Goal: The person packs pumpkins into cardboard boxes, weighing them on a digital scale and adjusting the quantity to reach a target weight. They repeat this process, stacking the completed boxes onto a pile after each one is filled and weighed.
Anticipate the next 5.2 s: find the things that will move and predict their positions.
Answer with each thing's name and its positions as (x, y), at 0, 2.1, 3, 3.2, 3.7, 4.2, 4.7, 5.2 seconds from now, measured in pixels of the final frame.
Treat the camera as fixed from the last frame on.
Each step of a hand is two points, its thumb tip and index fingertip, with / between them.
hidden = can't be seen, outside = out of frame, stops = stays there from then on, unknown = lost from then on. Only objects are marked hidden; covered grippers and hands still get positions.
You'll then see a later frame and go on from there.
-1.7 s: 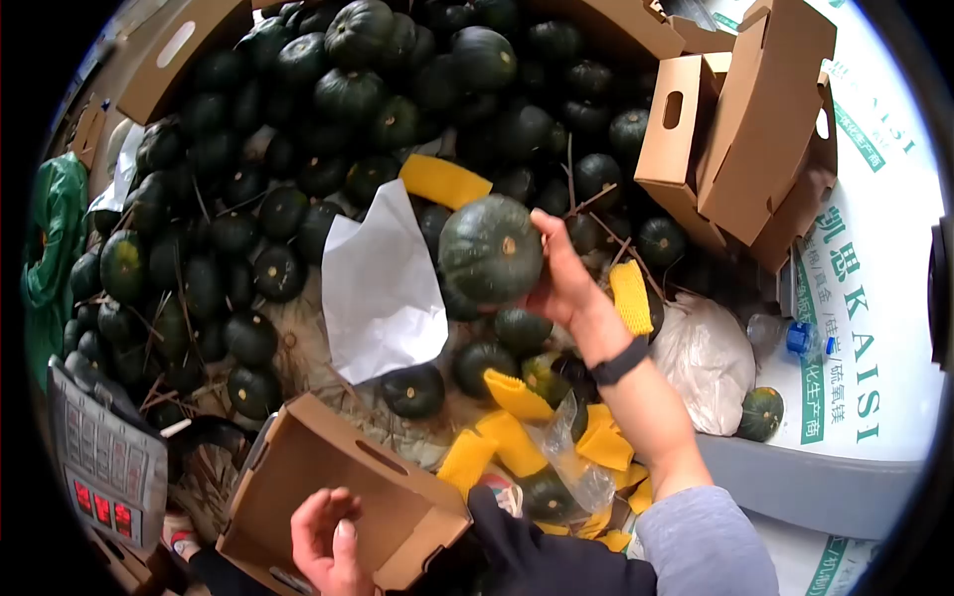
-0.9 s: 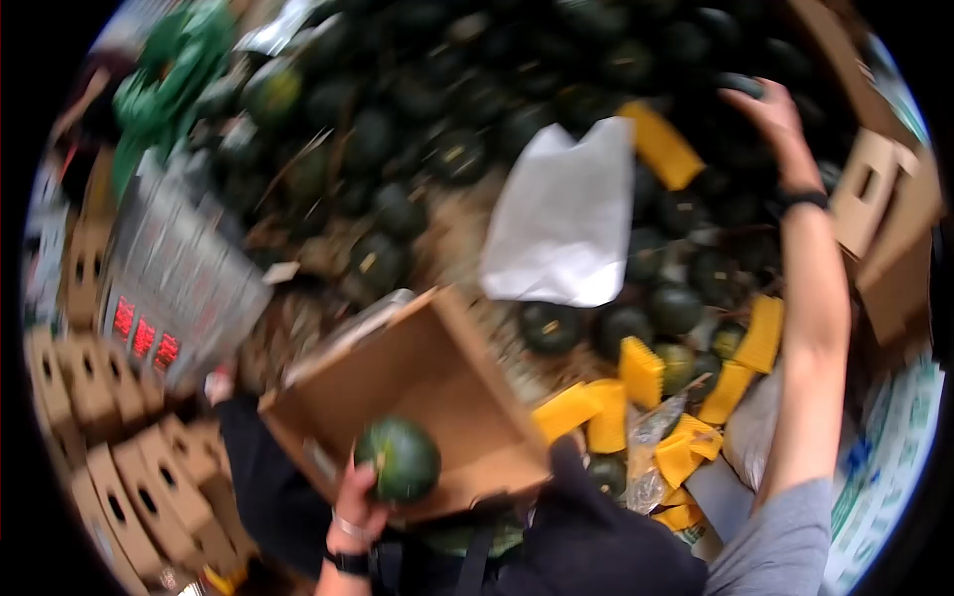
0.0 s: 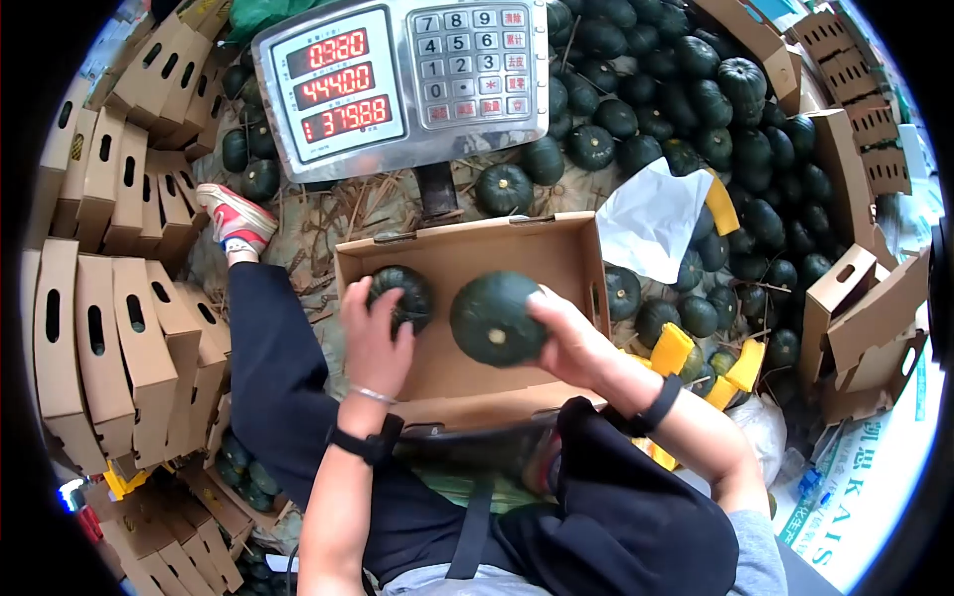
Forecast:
dark green pumpkin: (499, 317) (482, 276) stops
dark green pumpkin: hidden hidden (558, 397) (567, 400) (557, 407) (523, 357) (548, 349) (548, 349)
dark green pumpkin: hidden hidden hidden hidden hidden (712, 178) (682, 165) (688, 246)

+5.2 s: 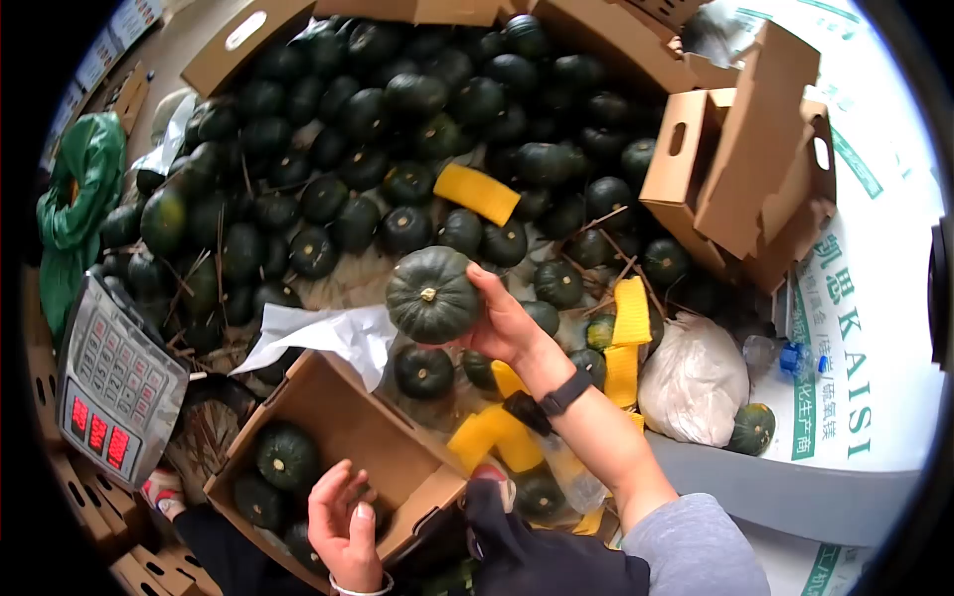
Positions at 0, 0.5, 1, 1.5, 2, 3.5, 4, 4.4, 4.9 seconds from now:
cardboard produce box: (340, 465) (340, 465) (340, 465) (340, 465) (340, 465) (337, 467) (327, 465) (316, 474) (349, 492)
dark green pumpkin: (259, 499) (259, 499) (259, 499) (259, 499) (259, 499) (259, 499) (259, 499) (259, 499) (276, 535)
dark green pumpkin: (286, 456) (286, 456) (286, 456) (286, 456) (286, 456) (286, 456) (286, 456) (286, 456) (298, 491)
dark green pumpkin: hidden hidden hidden hidden hidden (328, 550) (328, 550) (328, 550) (341, 569)
dark green pumpkin: (434, 294) (376, 326) stops
dark green pumpkin: hidden (543, 158) (503, 163) (477, 267) (385, 481) (397, 488) (397, 488) (397, 488) (401, 499)
dark green pumpkin: (416, 94) (416, 94) (416, 94) (416, 94) (410, 92) (335, 435) (335, 435) (335, 435) (337, 447)
left hand: (363, 508)/(340, 471) (359, 494)/(350, 472) (407, 496)/(400, 476) (372, 483)/(367, 435) (404, 498)/(358, 451) (283, 573)/(264, 563) (294, 552)/(282, 547) (287, 543)/(287, 543) (284, 555)/(274, 558)
right hand: (472, 262)/(438, 263) (557, 169)/(562, 143) (509, 191)/(515, 149) (538, 272)/(501, 241) (411, 108)/(422, 66) (451, 469)/(452, 451) (410, 455)/(405, 436) (428, 483)/(420, 466) (418, 472)/(410, 457)

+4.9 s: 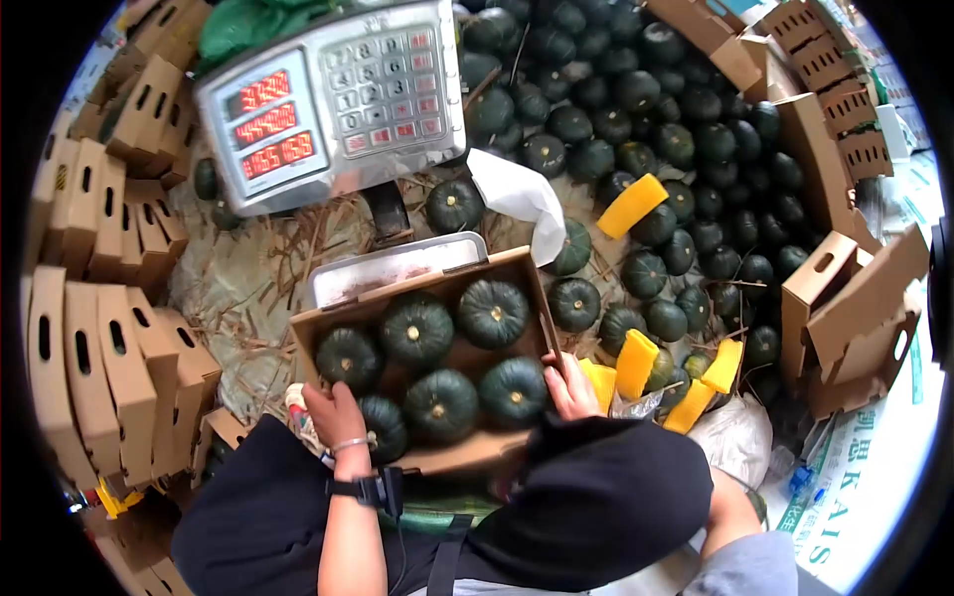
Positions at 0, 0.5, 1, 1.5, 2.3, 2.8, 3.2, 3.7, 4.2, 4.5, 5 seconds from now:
cardboard produce box: (429, 365) (430, 383) (423, 424) hidden hidden hidden hidden hidden hidden hidden hidden
dark green pumpkin: (347, 359) (348, 355) (288, 363) hidden hidden hidden hidden hidden hidden hidden hidden
dark green pumpkin: (379, 429) (378, 427) (319, 488) hidden hidden hidden hidden hidden hidden hidden hidden
dark green pumpkin: (441, 404) (438, 397) (423, 467) hidden hidden hidden hidden hidden hidden hidden hidden
dark green pumpkin: (514, 390) (513, 387) (556, 458) hidden hidden hidden hidden hidden hidden hidden hidden
dark green pumpkin: (492, 313) (494, 314) (538, 321) hidden hidden hidden hidden hidden hidden hidden hidden
left hand: (333, 383)/(312, 380) (337, 390)/(313, 382) (265, 421)/(263, 407) unknown
right hand: (549, 374)/(549, 359) (549, 373)/(549, 357) (594, 366)/(601, 368) unknown

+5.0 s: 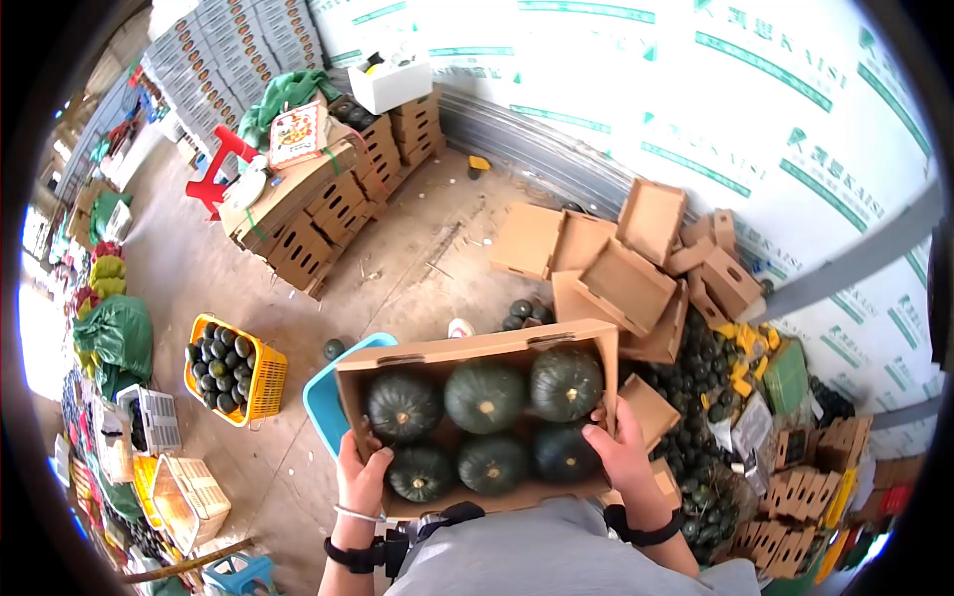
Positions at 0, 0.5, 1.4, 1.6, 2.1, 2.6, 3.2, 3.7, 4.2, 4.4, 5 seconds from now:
cardboard produce box: (480, 422) (382, 208) (351, 62) (322, 51) (342, 77) (382, 68) (399, 78) (414, 83) (400, 66) (395, 74) (393, 83)
dark green pumpkin: (402, 405) (329, 200) (316, 57) (275, 35) (295, 72) (347, 75) (376, 86) (395, 89) (393, 85) (396, 87) (394, 76)
dark green pumpkin: (484, 395) (383, 188) (352, 51) (319, 43) (327, 72) (377, 64) (404, 69) (420, 69) (407, 65) (408, 67) (407, 79)
dark green pumpkin: (420, 471) (335, 255) (336, 76) (304, 55) (319, 81) (377, 68) hidden hidden (392, 73) (390, 87) (381, 92)
dark green pumpkin: (493, 463) (392, 243) (375, 69) (344, 59) (357, 78) (406, 56) (415, 56) (423, 56) (404, 57) (403, 66) (397, 93)
dark green pumpkin: (565, 453) (447, 219) (406, 53) (378, 51) (390, 64) (418, 35) (415, 37) (413, 43) (394, 41) (395, 47) (402, 88)
dark green pumpkin: (565, 383) (435, 167) (382, 36) (356, 32) (359, 59) (393, 41) (403, 48) (413, 50) (398, 44) (401, 47) (411, 76)
white foam box with supplies: (391, 82) (391, 82) (391, 82) (391, 82) (391, 69) (394, 81) (357, 62) stops
left hand: (386, 451)/(370, 424) (311, 213)/(303, 212) (277, 73)/(287, 75) (284, 61)/(292, 64) (325, 61)/(331, 67) (341, 72)/(347, 76) (360, 94)/(366, 97) (378, 106)/(384, 108) (383, 99)/(389, 100) (383, 88)/(388, 87) (386, 81)/(378, 89)
right hand: (584, 428)/(597, 398) (450, 177)/(455, 171) (397, 28)/(395, 29) (374, 9)/(368, 10) (395, 29)/(400, 29) (411, 47)/(413, 50) (375, 52)/(377, 52) (376, 60)/(384, 63) (395, 48)/(389, 63) (403, 51)/(400, 62) (416, 70)/(417, 72)

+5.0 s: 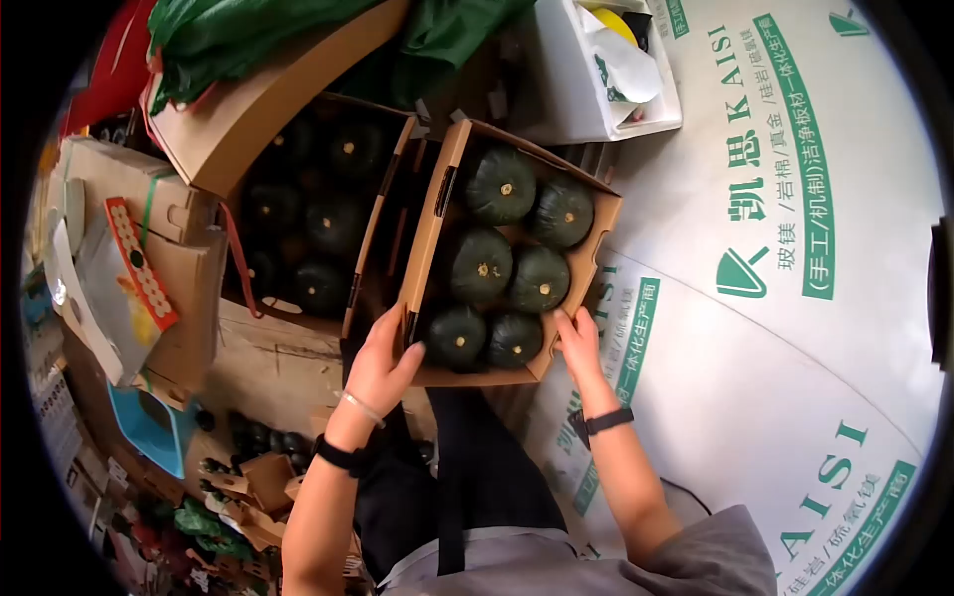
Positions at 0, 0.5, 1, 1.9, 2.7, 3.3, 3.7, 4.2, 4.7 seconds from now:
cardboard produce box: (507, 256) (493, 275) (493, 275) hidden hidden hidden hidden hidden hidden
dark green pumpkin: (562, 213) (526, 341) hidden hidden hidden hidden hidden hidden hidden
dark green pumpkin: (501, 186) (496, 313) hidden hidden hidden hidden hidden hidden hidden
dark green pumpkin: (480, 267) (517, 253) hidden hidden hidden hidden hidden hidden hidden
dark green pumpkin: (455, 337) (539, 187) hidden hidden hidden hidden hidden hidden hidden
dark green pumpkin: (513, 340) (571, 236) hidden hidden hidden hidden hidden hidden hidden
cardboard produce box: hidden (364, 431) (364, 431) (364, 431) (364, 431) (370, 442) (357, 475) (349, 558) (343, 553)
cardboard produce box: hidden (334, 529) (334, 529) (334, 529) (334, 529) (325, 516) (320, 520) (287, 550) (284, 550)
left hand: (418, 350)/(398, 306) (356, 479)/(353, 470) (368, 525)/(370, 519) (350, 565)/(352, 560) (385, 554)/(391, 548) (366, 487)/(378, 491) (345, 513)/(355, 509) (335, 576)/(339, 581) (324, 526)/(326, 522)
right hand: (560, 315)/(563, 305) (567, 329)/(563, 339) (407, 439)/(410, 435) (209, 476)/(212, 469) (243, 533)/(243, 526) (302, 500)/(296, 494) (293, 509)/(293, 507) (274, 554)/(276, 550) (250, 480)/(238, 473)

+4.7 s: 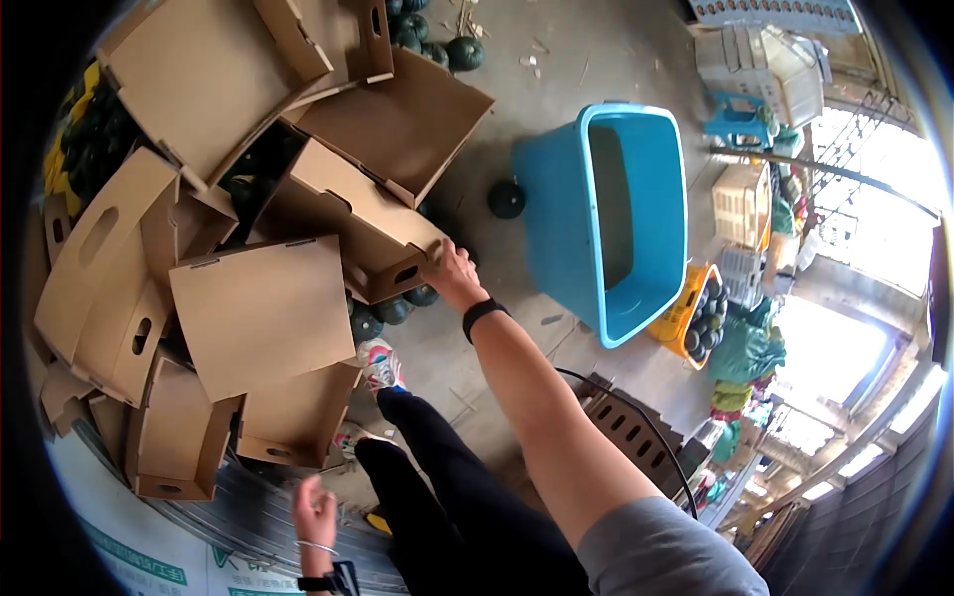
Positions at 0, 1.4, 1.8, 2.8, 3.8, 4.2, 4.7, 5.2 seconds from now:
cardboard produce box: (350, 216) (227, 338) (213, 126) hidden hidden hidden hidden hidden
cardboard produce box: (265, 313) (116, 337) (149, 124) (113, 138) stops
cardboard produce box: (295, 417) (295, 417) (295, 417) (322, 335) (266, 83) stops
left hand: (328, 494)/(315, 478) (106, 475)/(115, 439) (97, 392)/(104, 375) (166, 456)/(150, 443) (254, 571)/(246, 557) (207, 565)/(187, 540) unknown
right hand: (424, 272)/(447, 243) (299, 340)/(278, 296) (225, 146)/(228, 149) (355, 365)/(356, 360) (486, 501)/(487, 496) (600, 456)/(590, 447) (760, 311)/(752, 301) (739, 226)/(735, 227)

